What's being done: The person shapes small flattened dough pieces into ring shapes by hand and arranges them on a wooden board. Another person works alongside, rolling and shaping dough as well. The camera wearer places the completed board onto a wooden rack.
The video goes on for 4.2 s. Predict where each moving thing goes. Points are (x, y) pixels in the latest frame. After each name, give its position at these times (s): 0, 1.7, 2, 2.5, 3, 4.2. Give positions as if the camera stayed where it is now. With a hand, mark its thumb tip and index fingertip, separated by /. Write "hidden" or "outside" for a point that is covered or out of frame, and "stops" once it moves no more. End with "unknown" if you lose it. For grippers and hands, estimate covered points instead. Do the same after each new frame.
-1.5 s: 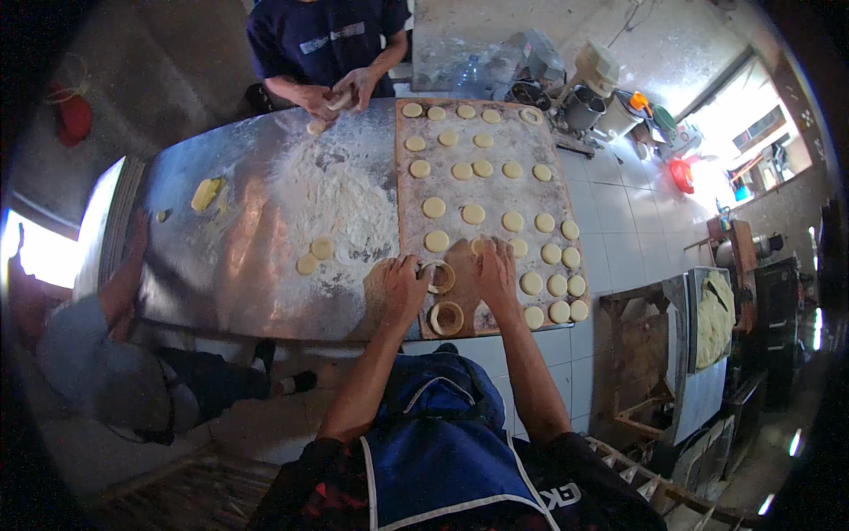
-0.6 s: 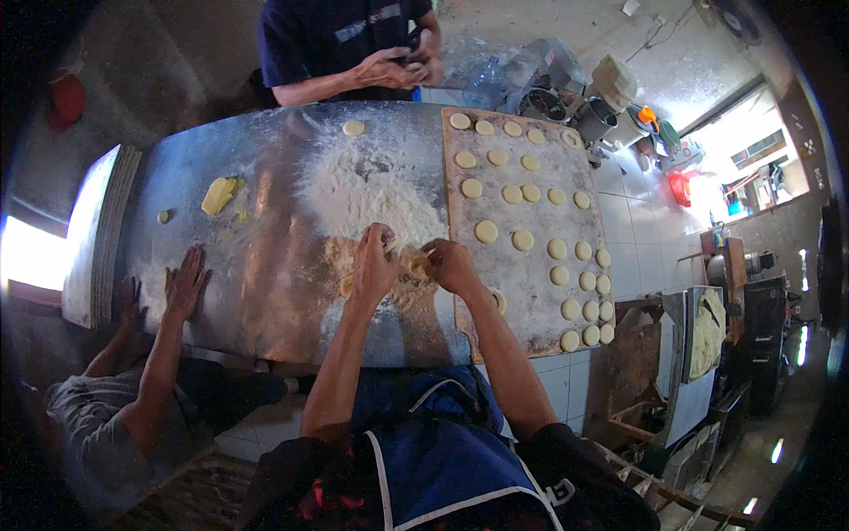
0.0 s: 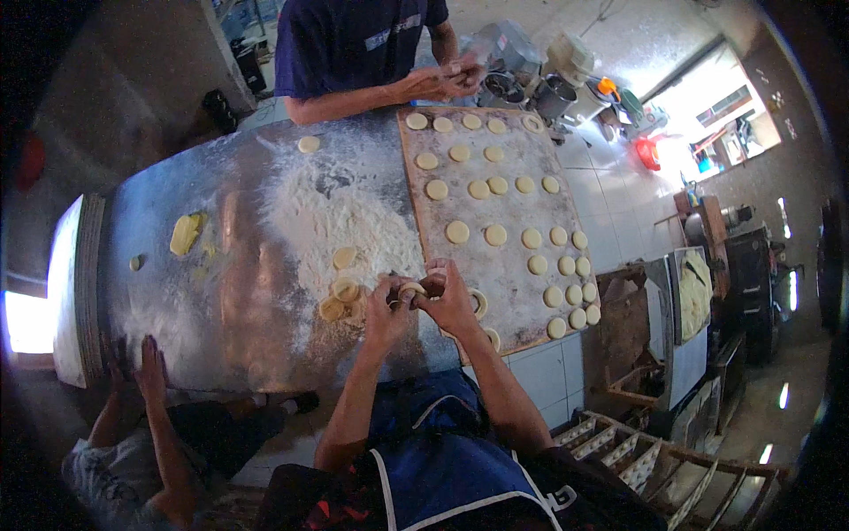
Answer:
round dough piece: (411, 291) (526, 337) (520, 329) stops
round dough piece: (557, 328) (557, 328) (559, 325) (548, 327) (383, 302) (463, 295)
left hand: (412, 290)/(406, 277) (503, 317)/(507, 310) (504, 307)/(496, 301) (507, 320)/(504, 308) (351, 320)/(346, 313) (449, 290)/(449, 285)
right hand: (412, 297)/(425, 274) (524, 326)/(517, 329) (531, 335)/(539, 324) (549, 328)/(554, 325) (393, 303)/(400, 291) (473, 275)/(460, 301)

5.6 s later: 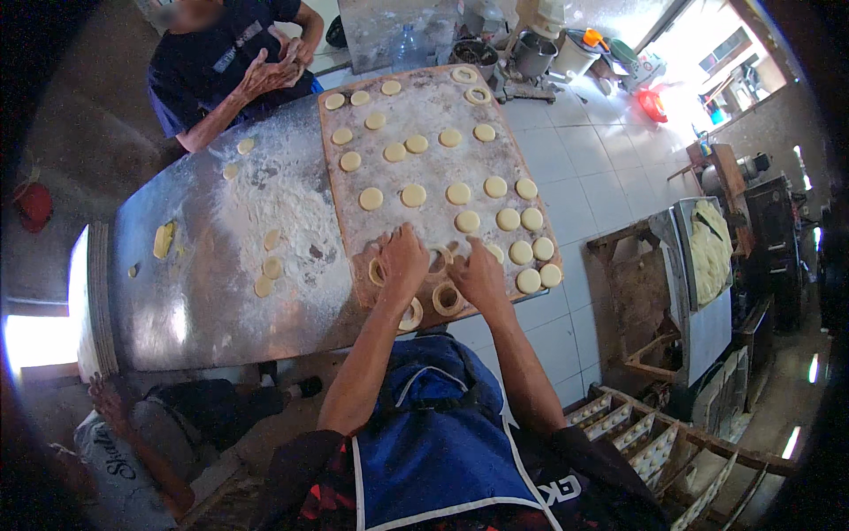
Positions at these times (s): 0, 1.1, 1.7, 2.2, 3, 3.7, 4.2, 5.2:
round dough piece: (492, 254) (307, 253) (324, 257) (369, 257) (442, 278) (491, 287) stops
round dough piece: (528, 280) (528, 280) (528, 280) (528, 280) (528, 280) (527, 279) (526, 272) (286, 303)
round dough piece: (550, 275) (550, 275) (550, 275) (550, 275) (550, 275) (550, 275) (546, 273) (358, 294)
left hand: (418, 240)/(408, 230) (287, 282)/(280, 272) (324, 252)/(317, 243) (352, 250)/(350, 238) (430, 255)/(437, 255) (484, 266)/(475, 248) (523, 290)/(526, 273) (291, 304)/(291, 295)
right hand: (456, 264)/(465, 247) (312, 251)/(319, 239) (333, 263)/(342, 234) (381, 240)/(377, 258) (453, 263)/(449, 278) (508, 295)/(522, 280) (547, 277)/(548, 270) (373, 301)/(373, 289)

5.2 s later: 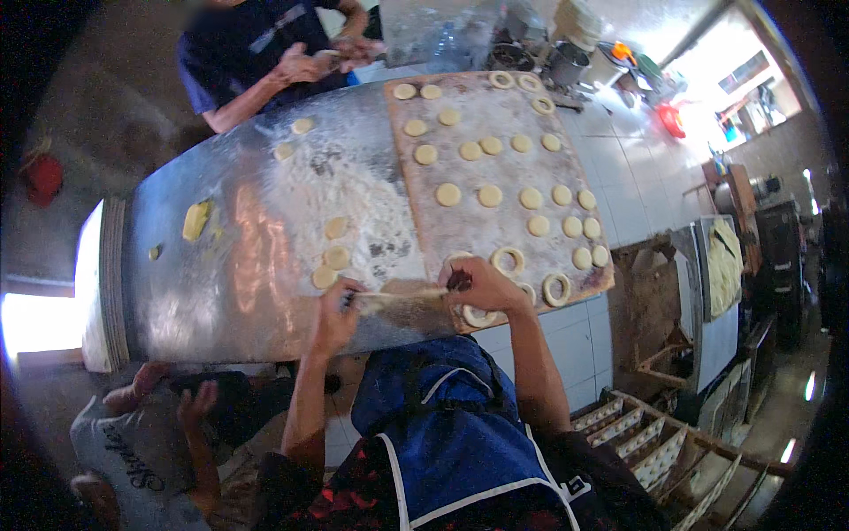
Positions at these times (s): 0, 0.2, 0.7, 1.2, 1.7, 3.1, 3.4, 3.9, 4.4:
round dough piece: (356, 296) (331, 260) (354, 265) stops
round dough piece: (439, 289) (410, 248) (397, 253) stops
flat dough disc: (582, 259) (582, 259) (580, 258) (589, 267) (337, 220) hidden hidden hidden hidden
flat dough disc: (600, 256) (600, 256) (601, 260) (602, 264) (382, 213) hidden hidden hidden hidden
flat dough disc: (572, 227) (572, 227) (572, 227) (572, 227) (572, 227) (572, 227) (568, 233) (400, 195) (343, 189)
flat dough disc: (531, 198) (531, 198) (531, 198) (531, 198) (531, 198) (531, 198) (530, 194) (337, 229) hidden
left hand: (362, 298)/(363, 288) (311, 277)/(310, 264) (534, 270)/(534, 255) (589, 280)/(581, 264) (348, 224)/(344, 206) (429, 215)/(427, 201) (531, 208)/(532, 193) (347, 233)/(336, 221) (308, 268)/(297, 262)
right hand: (451, 297)/(451, 285) (416, 253)/(420, 244) (580, 256)/(588, 240) (590, 265)/(592, 260) (398, 228)/(390, 209) (504, 215)/(518, 198) (568, 235)/(575, 229) (404, 201)/(408, 193) (337, 190)/(341, 193)

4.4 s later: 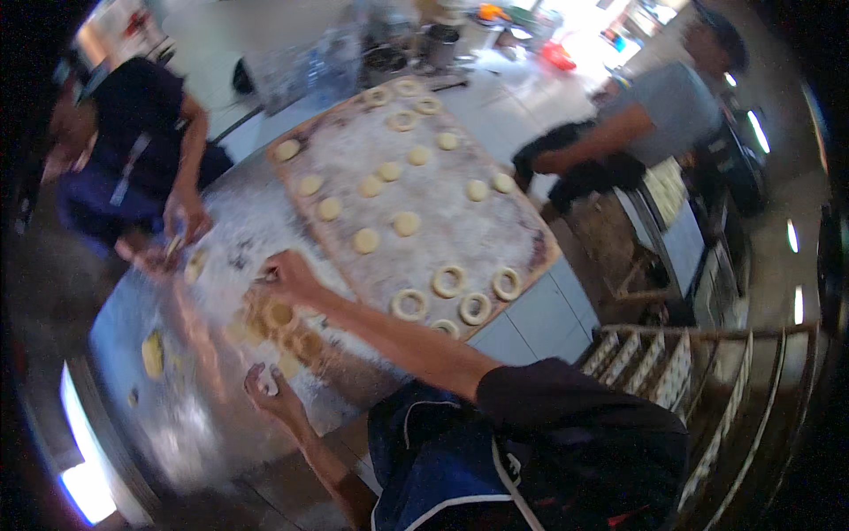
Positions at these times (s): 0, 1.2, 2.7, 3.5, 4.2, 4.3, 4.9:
round dough piece: (342, 319) (342, 319) (336, 331) (350, 339) (404, 292) (407, 291) (467, 273)
flat dough disc: (267, 277) (292, 259) stops
left hand: (270, 366)/(258, 364) (498, 282)/(491, 267) (333, 361)/(326, 352) (350, 347)/(335, 330) (377, 276)/(392, 282) (387, 273)/(400, 280) (430, 256)/(446, 269)
right hand: (262, 278)/(267, 279) (561, 241)/(561, 235) (346, 327)/(336, 312) (355, 330)/(340, 313) (405, 267)/(409, 295) (416, 267)/(418, 292) (474, 252)/(470, 274)

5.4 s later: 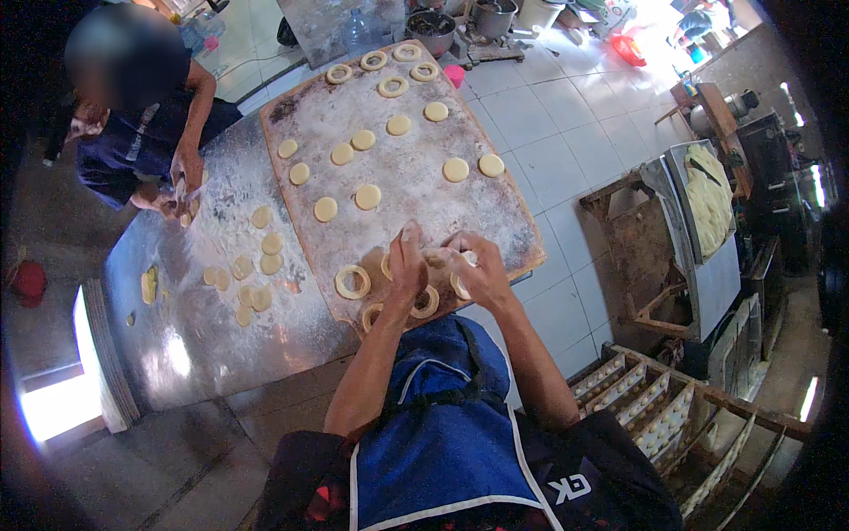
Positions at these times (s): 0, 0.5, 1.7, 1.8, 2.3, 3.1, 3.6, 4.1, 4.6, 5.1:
round dough piece: (261, 299) (261, 299) (266, 310) (267, 314) (300, 295) (402, 263) (485, 278) (501, 264) stops
round dough piece: (439, 256) (441, 237) stops
left hand: (426, 232)/(425, 231) (438, 241)/(425, 223) (259, 315)/(251, 300) (260, 316)/(252, 301) (264, 299)/(275, 284) (386, 244)/(394, 249) (466, 244)/(468, 254) (492, 251)/(488, 236) (295, 266)/(290, 256) (245, 320)/(239, 315)
right hand: (446, 250)/(449, 253) (464, 241)/(470, 222) (268, 317)/(261, 280) (271, 320)/(261, 283) (308, 277)/(315, 280) (403, 239)/(403, 266) (490, 268)/(484, 267) (518, 276)/(528, 261) (455, 298)/(462, 286) (499, 279)/(509, 266)

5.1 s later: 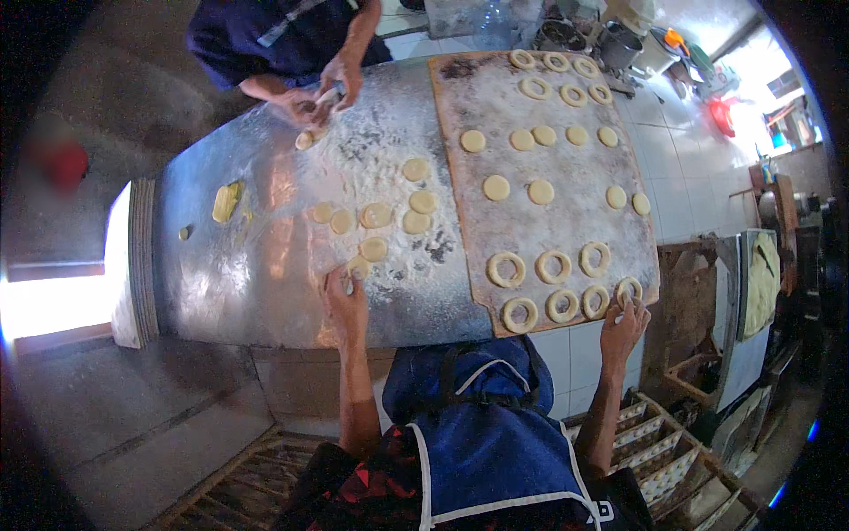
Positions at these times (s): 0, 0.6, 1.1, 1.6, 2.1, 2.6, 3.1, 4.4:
round dough piece: (356, 268) (392, 261) (404, 270) (476, 258) (573, 254) (645, 261) (646, 256) (607, 259)
flat dough disc: (374, 248) (374, 248) (374, 248) (374, 248) (374, 248) (374, 248) (374, 248) (397, 269)
left hand: (353, 273)/(346, 265) (391, 264)/(393, 255) (408, 265)/(407, 251) (467, 254)/(466, 241) (543, 224)/(547, 244) (614, 229)/(607, 228) (614, 240)/(606, 226) (394, 278)/(397, 268)
right hand: (618, 305)/(628, 295) (406, 274)/(410, 249) (417, 278)/(416, 234) (491, 240)/(484, 252) (578, 236)/(558, 258) (626, 266)/(627, 268) (622, 270)/(632, 255) (403, 276)/(407, 248)

